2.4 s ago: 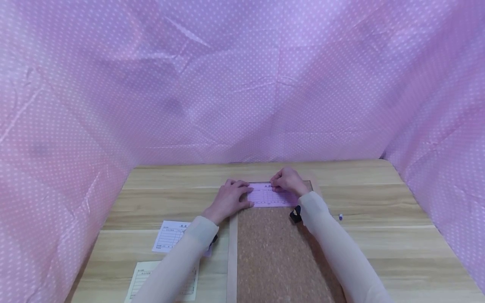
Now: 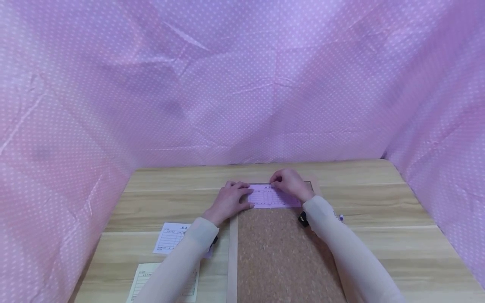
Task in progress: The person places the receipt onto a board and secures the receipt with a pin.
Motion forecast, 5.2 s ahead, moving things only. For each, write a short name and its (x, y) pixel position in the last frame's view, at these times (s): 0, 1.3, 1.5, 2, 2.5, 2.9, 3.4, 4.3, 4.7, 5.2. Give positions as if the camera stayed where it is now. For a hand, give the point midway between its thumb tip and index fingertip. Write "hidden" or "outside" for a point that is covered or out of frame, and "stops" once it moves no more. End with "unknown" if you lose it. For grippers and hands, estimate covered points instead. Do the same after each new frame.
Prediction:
right hand: (270, 185) (271, 185) (271, 185) (271, 185) (271, 186) (271, 186) (271, 187) (271, 187) (271, 187) (282, 188)

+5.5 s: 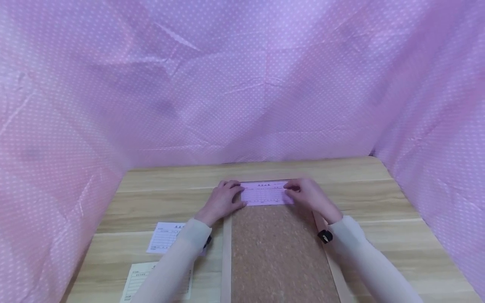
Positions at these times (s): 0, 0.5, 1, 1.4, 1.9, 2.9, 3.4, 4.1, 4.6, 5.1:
white paper receipt: (166, 237) (166, 237) (166, 237) (166, 237) (166, 237) (166, 237) (166, 237) (177, 238) stops
left hand: (243, 197) (242, 202) (235, 211) (225, 217) (213, 223) (169, 231) (155, 229) (159, 230) stops
right hand: (285, 191) (292, 205) (300, 216) (308, 225) (314, 233) (314, 239) stops

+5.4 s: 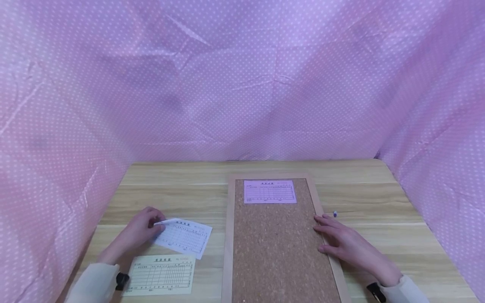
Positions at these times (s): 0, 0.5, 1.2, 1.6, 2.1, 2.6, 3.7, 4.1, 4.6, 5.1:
white paper receipt: (182, 236) (180, 234) (183, 231) (189, 229) (207, 226) (227, 222) (263, 223) (269, 222) stops
left hand: (160, 228) (159, 223) (159, 221) (164, 218) (181, 216) (199, 213) (229, 213) (234, 214) (237, 215) (238, 217)
right hand: (316, 241) (316, 240) (313, 238) (311, 237) (309, 233) (306, 232) (299, 226) (296, 222) stops

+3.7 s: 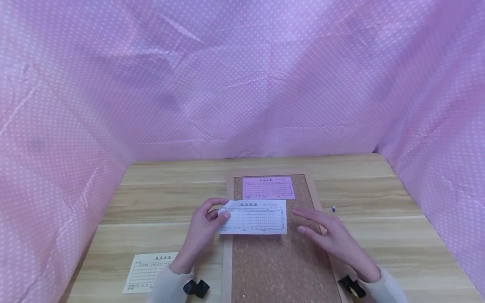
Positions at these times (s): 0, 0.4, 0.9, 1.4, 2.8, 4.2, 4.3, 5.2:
white paper receipt: (253, 217) (258, 218) (262, 220) (263, 221) (270, 223) (273, 219) stops
left hand: (227, 210) (232, 211) (234, 212) (236, 213) (242, 217) (247, 214) stops

